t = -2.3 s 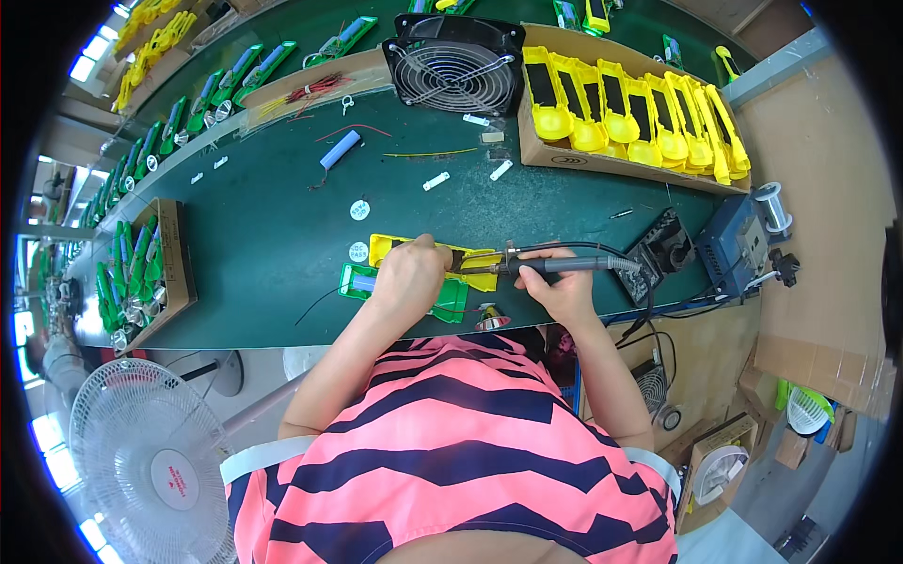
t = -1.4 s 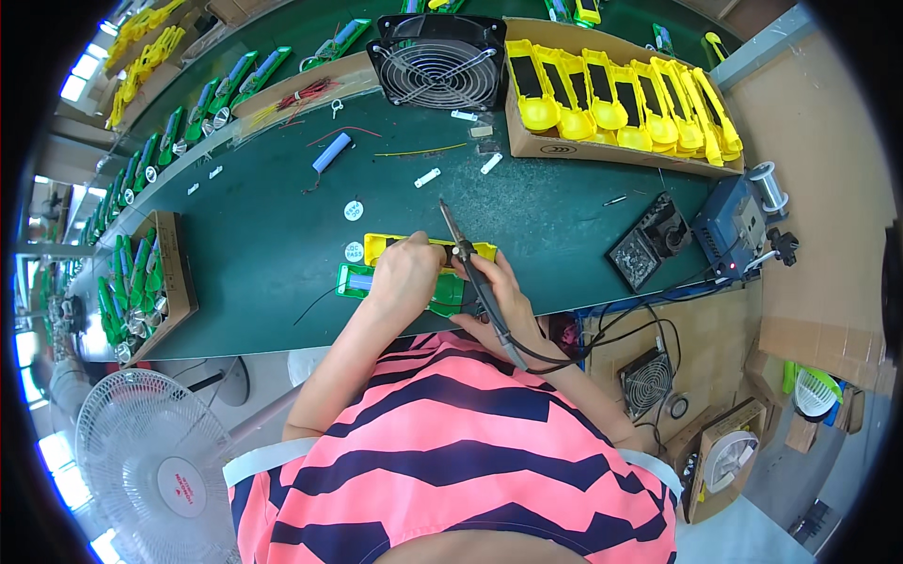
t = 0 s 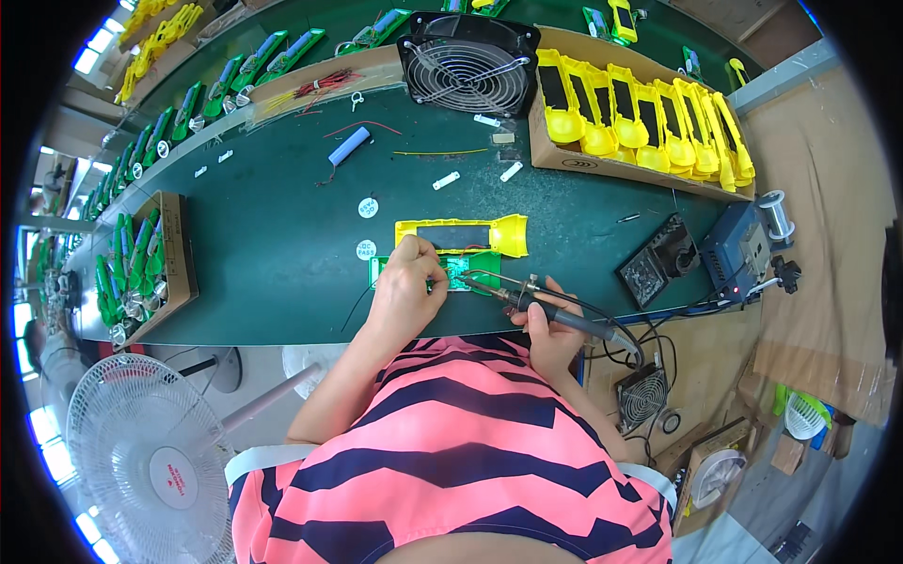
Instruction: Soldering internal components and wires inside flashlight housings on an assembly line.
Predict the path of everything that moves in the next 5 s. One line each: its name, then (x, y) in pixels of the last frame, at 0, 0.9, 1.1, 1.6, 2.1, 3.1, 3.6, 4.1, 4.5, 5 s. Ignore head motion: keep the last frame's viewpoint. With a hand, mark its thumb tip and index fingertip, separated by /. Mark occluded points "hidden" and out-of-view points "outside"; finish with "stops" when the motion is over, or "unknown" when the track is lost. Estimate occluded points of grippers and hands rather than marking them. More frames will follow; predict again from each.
soldering iron: (547, 309) (560, 314) (562, 316) (556, 313) (554, 310) (576, 308) (600, 307) (625, 300) (647, 282) (673, 282)
yellow flashlight shell: (461, 235) (461, 235) (461, 235) (461, 235) (461, 235) (461, 235) (458, 231) (459, 225) (455, 246) outside
green flashlight housing with battery: (440, 274) (440, 274) (440, 274) (440, 274) (440, 274) (440, 274) (440, 274) (440, 274) (457, 268) outside
left hand: (440, 284)/(437, 279) (441, 276)/(438, 271) (444, 275)/(433, 271) (419, 294)/(432, 274) (437, 297)/(448, 284) (436, 297)/(448, 286) (373, 221)/(390, 205) (395, 220)/(404, 208) (407, 277)/(399, 258) (393, 17)/outside
right hand: (526, 308)/(534, 294) (538, 309)/(548, 292) (534, 311)/(543, 298) (533, 312)/(540, 299) (534, 306)/(542, 297) (555, 301)/(563, 287) (583, 300)/(593, 284) (614, 293)/(625, 281) (639, 274)/(650, 262) (665, 274)/(673, 268)

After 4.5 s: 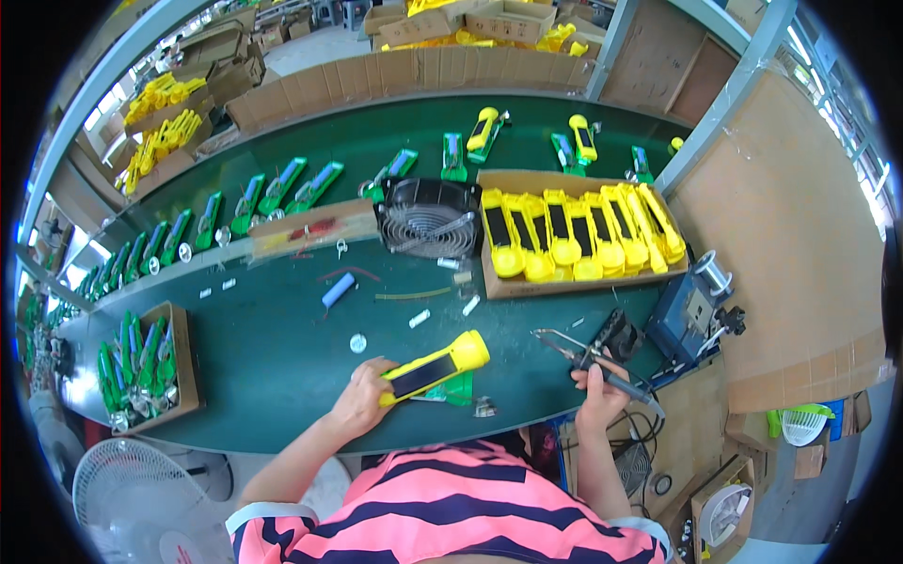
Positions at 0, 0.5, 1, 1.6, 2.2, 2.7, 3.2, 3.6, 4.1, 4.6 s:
soldering iron: (598, 372) (624, 366) (671, 312) (678, 264) (701, 254) (512, 374) (497, 401) (503, 421) (489, 396) (492, 397)
yellow flashlight shell: (432, 371) (367, 135) (397, 123) (379, 145) (379, 145) (379, 145) (379, 145) hidden hidden hidden
green flashlight housing with battery: (435, 389) (381, 140) (385, 146) (391, 156) (391, 156) (391, 156) (391, 156) hidden hidden hidden
yellow flashlight shell: hidden hidden hidden hidden (668, 203) (460, 362) (454, 394) (445, 410) (437, 410) (437, 409)
yellow flashlight shell: hidden hidden hidden hidden (655, 211) (476, 319) (482, 323) stops
green flashlight housing with battery: (395, 172) (395, 172) (395, 172) (407, 408) (405, 431) (416, 435) stops
left hand: (395, 400)/(387, 384) (367, 163)/(347, 146) (382, 154)/(396, 146) (387, 430)/(387, 388) (450, 421)/(455, 406) (422, 412)/(429, 399) (397, 395)/(398, 390) (399, 409)/(399, 409) stops
right hand: (589, 368)/(598, 355) (615, 361)/(622, 353) (659, 307)/(668, 295) (647, 268)/(666, 223) (669, 251)/(675, 224) (512, 377)/(510, 359) (500, 418)/(493, 396) (484, 425)/(485, 408) (475, 398)/(472, 394) (478, 399)/(474, 394)

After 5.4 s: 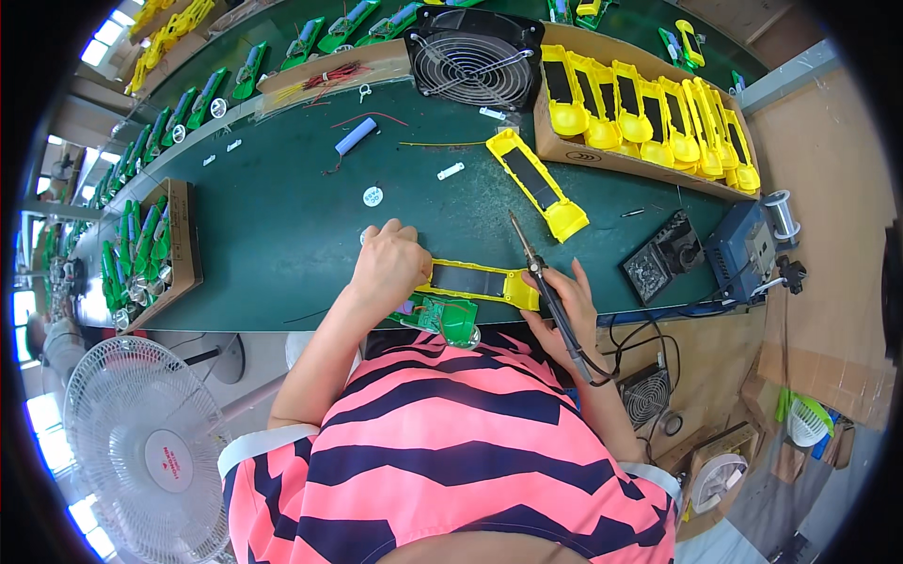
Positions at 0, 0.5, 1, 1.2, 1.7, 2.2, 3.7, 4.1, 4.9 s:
soldering iron: (546, 292) (543, 284) (546, 291) (572, 276) (557, 272) (566, 293) (546, 310) (538, 304) (545, 302)
yellow flashlight shell: (477, 282) (473, 277) (444, 264) (445, 268) (445, 267) (444, 268) (446, 228) stops
green flashlight housing with battery: (426, 313) (409, 305) (424, 271) stops
left hand: (416, 276)/(420, 275) (450, 311)/(462, 290) (443, 275)/(449, 271) (454, 276)/(455, 274) (447, 276)/(453, 275) (449, 273)/(449, 273) (427, 288)/(424, 285) stops
right hand: (526, 312)/(540, 272) (522, 305)/(536, 265) (516, 285)/(524, 264) (546, 279)/(550, 262) (534, 277)/(534, 265) (539, 295)/(543, 277) (524, 307)/(531, 289) (516, 303)/(522, 286) (521, 299)/(526, 283)

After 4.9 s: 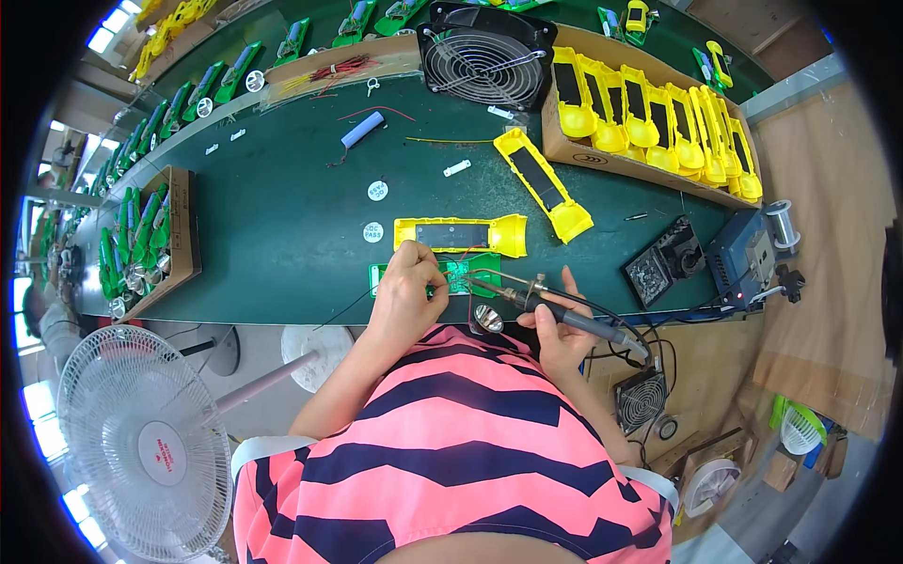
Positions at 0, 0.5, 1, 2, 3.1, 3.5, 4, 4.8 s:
soldering iron: (556, 312) (566, 314) (556, 317) (553, 313) (556, 248) (565, 253) (556, 262) (554, 262)
yellow flashlight shell: (460, 235) (460, 235) (460, 235) (460, 235) (452, 233) (435, 254) outside outside
yellow flashlight shell: (542, 182) (542, 182) (542, 182) (542, 182) (537, 173) (527, 200) (527, 192) (537, 190)
green flashlight housing with battery: (440, 276) (440, 276) (440, 276) (440, 276) (440, 276) (442, 276) outside outside
left hand: (439, 287)/(436, 284) (436, 286)/(432, 275) (360, 290)/(361, 268) (433, 305)/(443, 286) (387, 230)/(394, 207) (404, 296)/(391, 279) outside outside
right hand: (533, 308)/(538, 293) (541, 308)/(547, 292) (527, 312)/(533, 300) (525, 306)/(530, 295) (557, 237)/(553, 207) (557, 258)/(561, 228) (561, 275)/(556, 246) (557, 268)/(550, 247)

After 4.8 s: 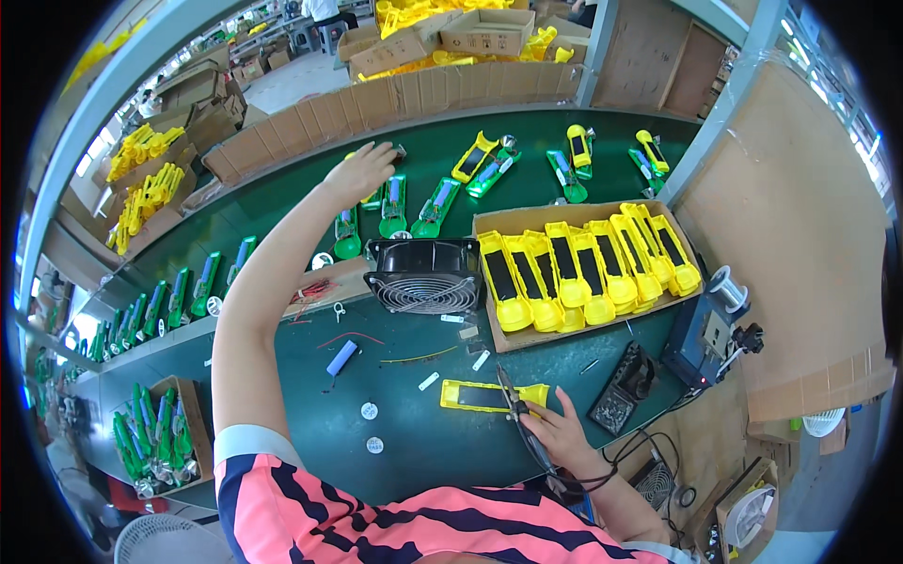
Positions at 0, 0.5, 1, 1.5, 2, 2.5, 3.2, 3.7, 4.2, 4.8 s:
soldering iron: (526, 427) (527, 429) (547, 433) (551, 423) (519, 461) (504, 448) (533, 460) (531, 456) (527, 454) (553, 448)
yellow flashlight shell: (492, 398) (498, 404) (510, 395) (486, 414) (449, 476) (451, 468) (457, 470) (456, 478) (453, 475) (441, 471)
green flashlight housing with battery: (394, 204) (402, 209) (448, 433) (430, 509) (430, 509) (430, 509) (430, 509) (430, 509) (426, 495) (430, 484)
left hand: (374, 182)/(385, 171) (395, 219)/(408, 208) (446, 440)/(447, 406) (441, 452)/(449, 445) (411, 463)/(412, 462) (414, 460)/(415, 461) (413, 461)/(414, 462) (410, 464)/(413, 462) (462, 490)/(465, 482) (446, 462)/(449, 459)
right hand: (531, 430)/(519, 419) (531, 435)/(519, 423) (543, 426)/(533, 410) (534, 423)/(529, 404) (501, 470)/(501, 454) (487, 452)/(484, 444) (519, 469)/(523, 448) (509, 475)/(520, 444) (507, 473)/(516, 441) (529, 456)/(529, 442)

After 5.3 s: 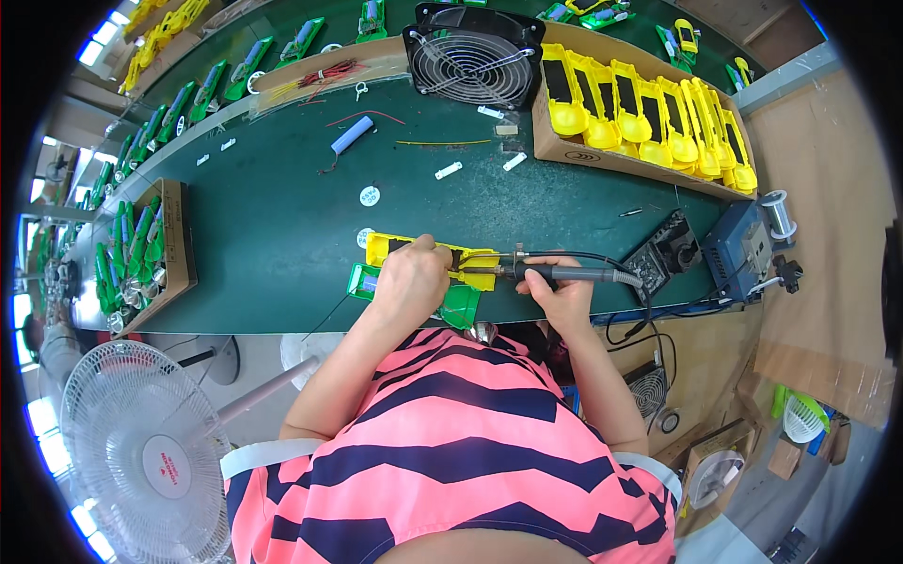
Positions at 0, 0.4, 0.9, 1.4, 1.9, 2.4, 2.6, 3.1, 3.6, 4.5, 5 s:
soldering iron: (547, 272) (556, 281) (482, 295) (507, 283) (541, 295) (550, 312) (551, 312) (551, 311) (562, 318) (558, 317) (555, 317)
yellow flashlight shell: (437, 259) (437, 259) (441, 258) (449, 229) stops
green flashlight housing with battery: (413, 295) (413, 295) (413, 292) (435, 281) (439, 271) stops
left hand: (438, 268)/(441, 265) (437, 268)/(440, 267) (437, 270)/(438, 268) (407, 302)/(402, 285) (455, 281)/(454, 275) (443, 282)/(441, 277) (443, 280)/(440, 278) (444, 278)/(441, 277) (442, 278)/(440, 268) (436, 292)/(446, 281) (440, 301)/(448, 282)
right hand: (524, 274)/(526, 262) (530, 283)/(533, 267) (458, 329)/(476, 271) (481, 310)/(494, 251) (505, 300)/(518, 270) (528, 311)/(535, 297) (527, 310)/(535, 294) (530, 309)/(534, 295) (538, 312)/(544, 298) (534, 311)/(537, 301) (532, 311)/(536, 299)

